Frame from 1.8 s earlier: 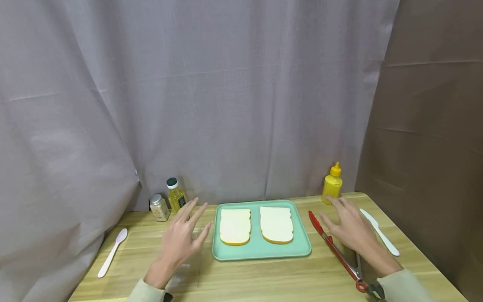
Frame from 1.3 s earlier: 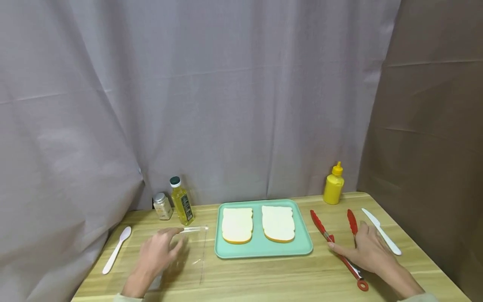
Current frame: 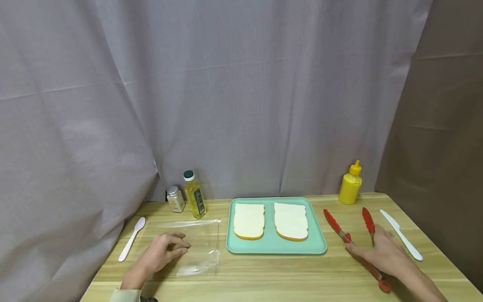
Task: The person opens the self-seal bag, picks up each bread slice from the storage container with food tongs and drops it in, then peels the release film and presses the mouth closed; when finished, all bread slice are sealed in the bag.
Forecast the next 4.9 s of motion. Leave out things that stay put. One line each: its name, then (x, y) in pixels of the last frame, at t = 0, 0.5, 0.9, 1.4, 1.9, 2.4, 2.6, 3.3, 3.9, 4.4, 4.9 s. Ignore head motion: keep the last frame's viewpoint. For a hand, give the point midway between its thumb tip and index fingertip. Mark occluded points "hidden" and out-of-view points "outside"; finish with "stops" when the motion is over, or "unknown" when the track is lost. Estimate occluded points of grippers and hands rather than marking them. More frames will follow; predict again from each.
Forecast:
red-tipped metal tongs: (359, 247) (358, 241) (357, 240) (356, 239) (355, 240) (353, 238) (345, 240) (309, 248) (308, 250) (317, 238) (319, 235)
left hand: (197, 246) (197, 245) (196, 241) (194, 244) (194, 238) (192, 234) (192, 231) stops
right hand: (368, 236) (364, 229) (362, 230) (362, 227) (359, 232) (355, 228) (348, 231) (316, 240) (313, 241) (326, 235) (326, 234)

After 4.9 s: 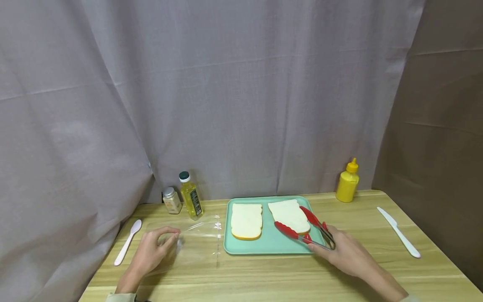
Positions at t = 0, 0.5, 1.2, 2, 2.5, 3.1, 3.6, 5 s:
red-tipped metal tongs: (316, 235) (321, 229) (314, 227) (286, 239) (275, 245) (267, 249) (262, 246) (244, 244)
white bread slice: (289, 216) (291, 214) (278, 210) (248, 230) (235, 239) (227, 247) (223, 245) (207, 246)
right hand: (324, 233) (328, 230) (322, 227) (295, 242) (284, 247) (277, 253) (271, 247) (253, 244)

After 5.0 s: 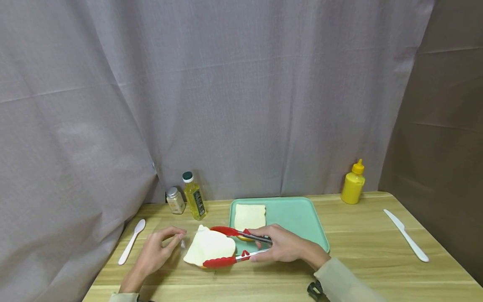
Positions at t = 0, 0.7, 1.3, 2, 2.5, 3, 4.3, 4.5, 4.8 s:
red-tipped metal tongs: (247, 245) (248, 247) (245, 245) (239, 244) (236, 245) (226, 246) (222, 244) stops
white bread slice: (210, 247) (211, 247) (209, 245) (204, 244) (199, 244) (193, 247) stops
right hand: (256, 245) (256, 245) (254, 246) (248, 245) (244, 246) (235, 244) stops

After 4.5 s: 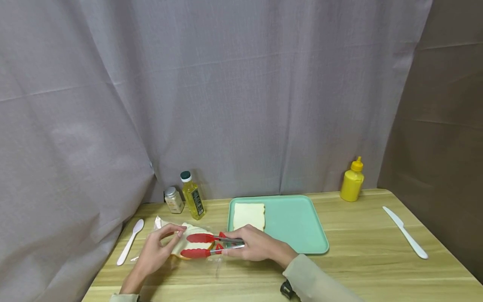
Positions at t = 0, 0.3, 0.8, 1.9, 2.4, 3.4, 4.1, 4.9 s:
red-tipped metal tongs: (221, 243) (220, 243) (227, 241) (266, 231) (276, 231) (280, 234) (288, 229) (288, 229)
right hand: (231, 242) (231, 242) (237, 244) (274, 230) (284, 230) (288, 232) (296, 229) (298, 229)

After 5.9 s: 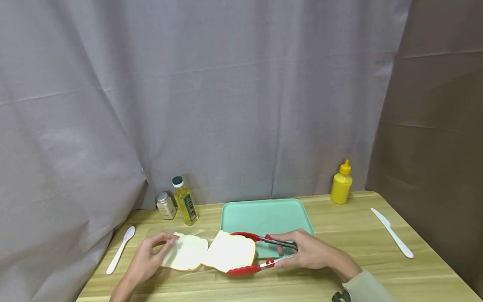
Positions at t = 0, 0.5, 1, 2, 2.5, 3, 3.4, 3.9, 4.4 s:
red-tipped metal tongs: (269, 251) (265, 249) (257, 243) (242, 247) (238, 247) (234, 247) (226, 248) (218, 247) (215, 249)
white bread slice: (229, 253) (226, 252) (219, 248) (203, 251) (201, 251) (196, 249) (191, 250) (184, 251) (183, 252)
right hand: (279, 249) (274, 248) (267, 242) (251, 244) (247, 243) (242, 245) (236, 245) (227, 245) (224, 246)

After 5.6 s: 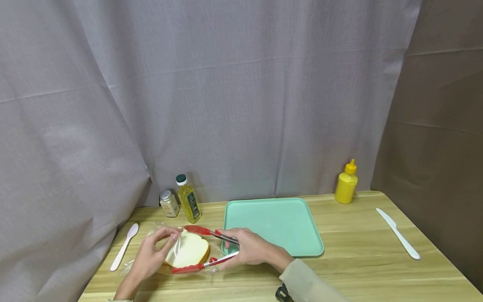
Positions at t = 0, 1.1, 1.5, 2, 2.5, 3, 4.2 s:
red-tipped metal tongs: (217, 248) (217, 243) (225, 244) (256, 239) (296, 227) (330, 224) (365, 234)
left hand: (188, 235) (186, 233) (184, 230) (181, 230) (182, 230) (180, 230) (178, 228)
right hand: (225, 248) (226, 243) (234, 244) (267, 238) (306, 229) (338, 225) (373, 234)

